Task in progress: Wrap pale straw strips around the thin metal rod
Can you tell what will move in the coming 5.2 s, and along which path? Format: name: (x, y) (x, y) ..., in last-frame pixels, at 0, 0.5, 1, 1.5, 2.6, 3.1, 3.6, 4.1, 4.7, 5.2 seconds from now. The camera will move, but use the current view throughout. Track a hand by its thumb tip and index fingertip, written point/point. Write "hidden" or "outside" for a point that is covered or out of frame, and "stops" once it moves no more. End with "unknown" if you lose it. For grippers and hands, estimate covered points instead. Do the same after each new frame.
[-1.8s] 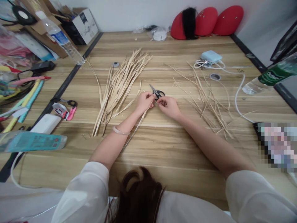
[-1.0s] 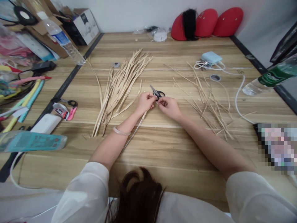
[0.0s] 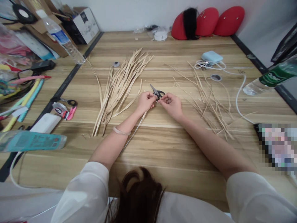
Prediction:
right hand: (159, 101)/(162, 101) (159, 102)/(161, 102) (161, 101)/(161, 102) (163, 100)/(162, 100) (160, 100)/(162, 100) (160, 99)/(161, 100) (162, 96)/(159, 97) stops

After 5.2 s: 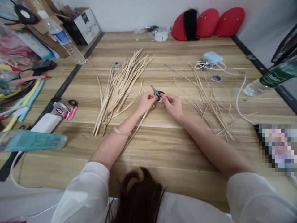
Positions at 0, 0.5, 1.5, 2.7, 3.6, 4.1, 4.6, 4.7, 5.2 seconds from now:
left hand: (158, 97)/(155, 99) (158, 97)/(155, 99) (158, 97)/(155, 99) (158, 97)/(156, 99) (159, 99)/(157, 102) (162, 101)/(159, 104) stops
right hand: (162, 96)/(159, 96) (162, 96)/(158, 99) (164, 97)/(166, 97) (160, 101)/(158, 100) (161, 100)/(159, 100) (163, 101)/(159, 100) (163, 100)/(161, 99) stops

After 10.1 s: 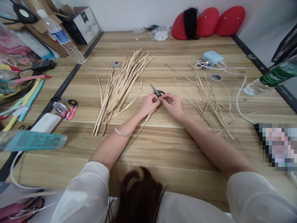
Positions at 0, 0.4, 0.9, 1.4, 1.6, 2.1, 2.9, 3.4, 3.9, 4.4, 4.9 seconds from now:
right hand: (162, 100)/(160, 99) (163, 99)/(162, 98) (163, 98)/(163, 98) (163, 98)/(163, 97) (163, 98)/(162, 97) (162, 98)/(162, 98) (162, 98)/(162, 98) (162, 99)/(162, 98) (165, 97)/(164, 96) stops

